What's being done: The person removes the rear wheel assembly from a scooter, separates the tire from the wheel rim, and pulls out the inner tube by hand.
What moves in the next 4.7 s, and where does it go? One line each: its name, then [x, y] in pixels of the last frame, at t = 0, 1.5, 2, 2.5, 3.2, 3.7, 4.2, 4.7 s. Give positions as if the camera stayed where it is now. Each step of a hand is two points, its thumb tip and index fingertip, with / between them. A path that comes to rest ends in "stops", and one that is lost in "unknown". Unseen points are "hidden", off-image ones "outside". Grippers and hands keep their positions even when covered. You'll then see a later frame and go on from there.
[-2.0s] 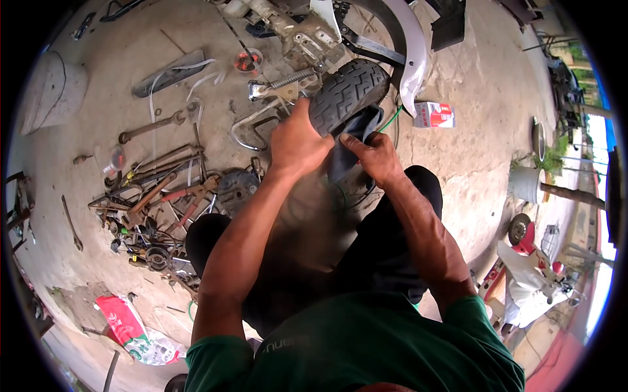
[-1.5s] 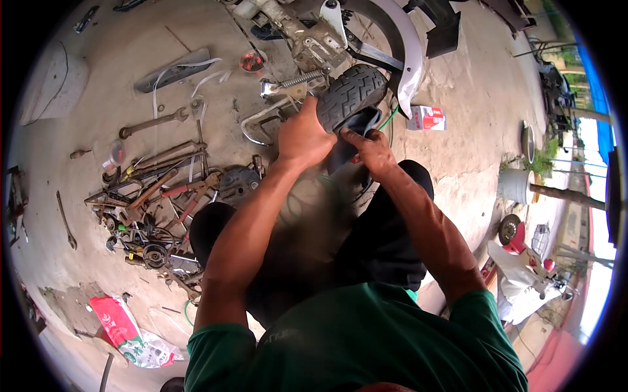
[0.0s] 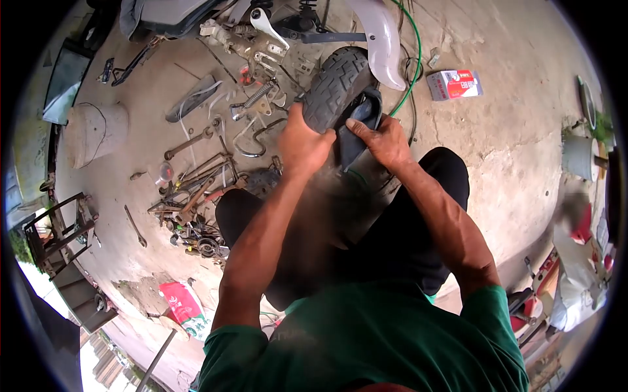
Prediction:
scooter wheel with black treaded tire: [338, 96] [324, 93] [325, 102] [339, 110] [339, 108] [338, 107] [322, 107] [318, 108]
dark gray rubber inner tube: [356, 127] [335, 129] [341, 144] [352, 119] [348, 115] [354, 119] [351, 139] [347, 140]
left hand: [328, 130]/[305, 111] [317, 127]/[294, 108] [313, 128]/[292, 109] [309, 128]/[295, 104] [312, 131]/[293, 106] [329, 133]/[303, 114] [313, 137]/[288, 119] [310, 139]/[285, 121]
right hand: [349, 124]/[361, 130] [352, 134]/[334, 113] [338, 127]/[334, 121] [351, 152]/[358, 133] [339, 138]/[354, 129] [340, 126]/[361, 131] [345, 141]/[350, 139] [346, 138]/[344, 135]

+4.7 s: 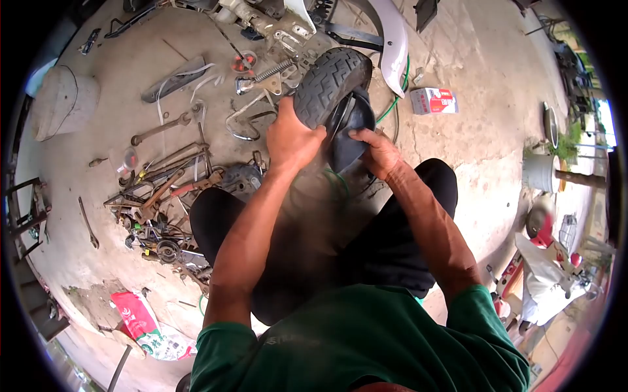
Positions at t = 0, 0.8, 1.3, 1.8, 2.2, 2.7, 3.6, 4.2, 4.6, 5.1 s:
dark gray rubber inner tube: [351, 133] [358, 124] [356, 121] [362, 140] [350, 137] [341, 128] [342, 129] [338, 120] [344, 125] [345, 122]
left hand: [319, 126]/[294, 105] [325, 133]/[308, 110] [328, 124]/[307, 94] [319, 125]/[305, 101] [312, 127]/[299, 108] [313, 124]/[297, 105] [314, 128]/[298, 105] [314, 126]/[297, 101] [322, 125]/[303, 101] [322, 126]/[303, 103]
right hand: [353, 131]/[346, 129] [342, 130]/[350, 121] [344, 125]/[353, 113] [359, 128]/[361, 130] [356, 128]/[346, 112] [341, 123]/[338, 113] [335, 116]/[347, 114] [323, 115]/[343, 112] [330, 116]/[346, 111] [333, 117]/[344, 121]

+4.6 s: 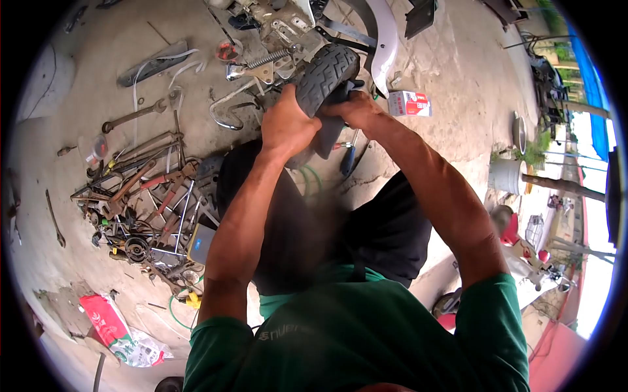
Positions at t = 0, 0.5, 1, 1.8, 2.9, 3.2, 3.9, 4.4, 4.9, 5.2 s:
scooter wheel with black treaded tire: [325, 88] [325, 89] [327, 89] [335, 89] [331, 89] [329, 101] stops
dark gray rubber inner tube: [332, 120] [331, 117] [330, 116] [332, 114] [327, 103] [303, 122] [334, 106] [317, 102] [325, 105] [320, 94]
right hand: [320, 110]/[333, 106] [323, 110]/[331, 116] [321, 113]/[336, 124] [329, 112]/[335, 122] [331, 124]/[335, 123] [336, 156]/[332, 152] [343, 146]/[353, 129] [334, 153]/[335, 141] [336, 146]/[345, 130] [327, 108]/[341, 110]

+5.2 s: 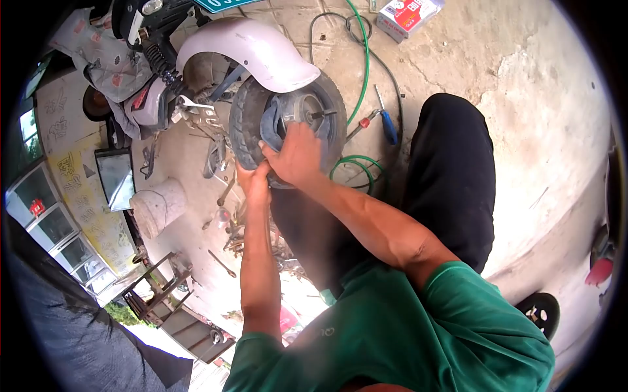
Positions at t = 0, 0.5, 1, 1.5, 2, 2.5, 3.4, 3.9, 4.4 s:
scooter wheel with black treaded tire: [286, 123] [277, 127] [263, 138] [257, 141] [252, 142] [264, 136] [264, 134] [253, 137] [253, 138]
dark gray rubber inner tube: [270, 129] [282, 123] [290, 125] [293, 133] [295, 124] [302, 139] [302, 139] [302, 139] [306, 147]
blue-handled screwdriver: [388, 122] [388, 122] [388, 122] [388, 122] [387, 121] [387, 121] [306, 136] [278, 134] [283, 125]
left hand: [269, 158]/[250, 141] [269, 159]/[250, 143] [267, 169]/[252, 156] stops
right hand: [267, 147]/[290, 128] [265, 149]/[294, 138] [268, 155]/[294, 136] [267, 159]/[286, 139] [270, 153]/[291, 129] [367, 118]/[380, 115] [291, 170]/[298, 157] [271, 164]/[267, 150] [270, 160]/[273, 142]

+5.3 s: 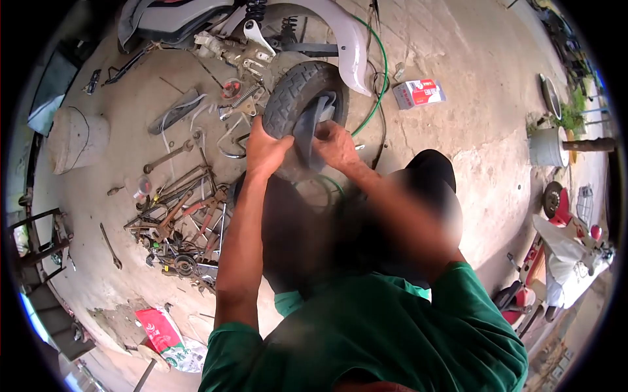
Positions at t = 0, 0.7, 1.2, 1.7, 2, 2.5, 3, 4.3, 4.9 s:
scooter wheel with black treaded tire: [305, 110] [334, 115] [327, 117] [326, 115] [330, 115] [330, 118] [324, 117] [321, 112] [315, 107]
dark gray rubber inner tube: [308, 129] [292, 121] [288, 116] [288, 123] [289, 122] [286, 119] [284, 118] [294, 124] [316, 129]
left hand: [288, 136]/[271, 119] [324, 141]/[300, 132] [307, 135]/[290, 135] [313, 141]/[303, 145] [315, 141]/[308, 144] [315, 139]/[301, 144] [304, 137]/[293, 147] [311, 147]/[297, 144] [311, 145]/[278, 131]
right hand: [308, 137]/[320, 132] [313, 142]/[318, 141] [314, 146]/[315, 147] [313, 148]/[316, 147] [314, 145]/[316, 145] [310, 142]/[313, 148] [307, 143]/[307, 147] [309, 140]/[312, 145] [320, 141]/[323, 142]

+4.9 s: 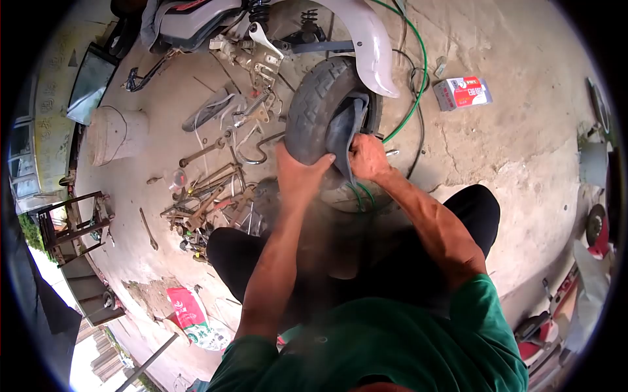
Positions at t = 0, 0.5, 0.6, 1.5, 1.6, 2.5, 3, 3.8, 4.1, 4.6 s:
scooter wheel with black treaded tire: [332, 113] [309, 121] [293, 125] [300, 125] [298, 123] [298, 115] [299, 115] [305, 113] stops
dark gray rubber inner tube: [343, 132] [306, 150] [292, 163] [310, 162] [311, 159] [324, 144] [331, 139] [323, 144] [338, 135] [324, 136]
left hand: [326, 156]/[293, 139] [303, 157]/[283, 145] [300, 157]/[282, 146] [295, 156]/[282, 146] [295, 156]/[281, 146] [301, 142]/[288, 134] [300, 143]/[287, 133] stops
right hand: [341, 150]/[346, 149] [318, 135]/[320, 125] [292, 140]/[284, 128] [314, 148]/[308, 134] [312, 140]/[310, 129] [316, 139]/[324, 114] [339, 129]/[321, 113] [328, 146]/[325, 121] [362, 122]/[342, 103] [351, 129]/[341, 110]

